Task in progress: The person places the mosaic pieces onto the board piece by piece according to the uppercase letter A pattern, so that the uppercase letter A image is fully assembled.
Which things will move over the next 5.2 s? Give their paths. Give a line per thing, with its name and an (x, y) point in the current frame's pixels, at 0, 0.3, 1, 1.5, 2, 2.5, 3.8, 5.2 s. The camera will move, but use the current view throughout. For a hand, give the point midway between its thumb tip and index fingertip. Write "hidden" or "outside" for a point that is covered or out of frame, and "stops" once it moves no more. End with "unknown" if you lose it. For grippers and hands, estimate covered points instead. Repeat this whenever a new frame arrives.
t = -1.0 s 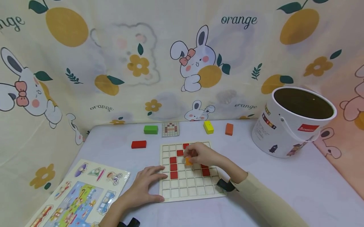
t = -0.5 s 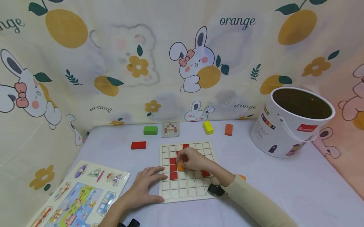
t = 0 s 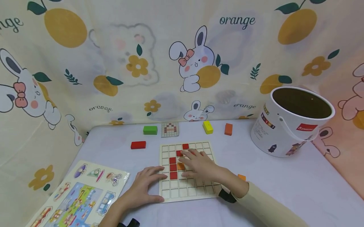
orange square mosaic tile: (242, 178) (242, 178) (242, 178) (241, 177) (243, 176) (202, 163) (188, 166) (188, 166)
orange square mosaic tile: hidden (234, 181) (234, 181) (234, 181) (234, 181) (234, 181) hidden (204, 160)
right hand: (184, 167) (183, 177) (230, 171) (240, 176) (242, 178) (203, 164) (212, 171) (208, 160)

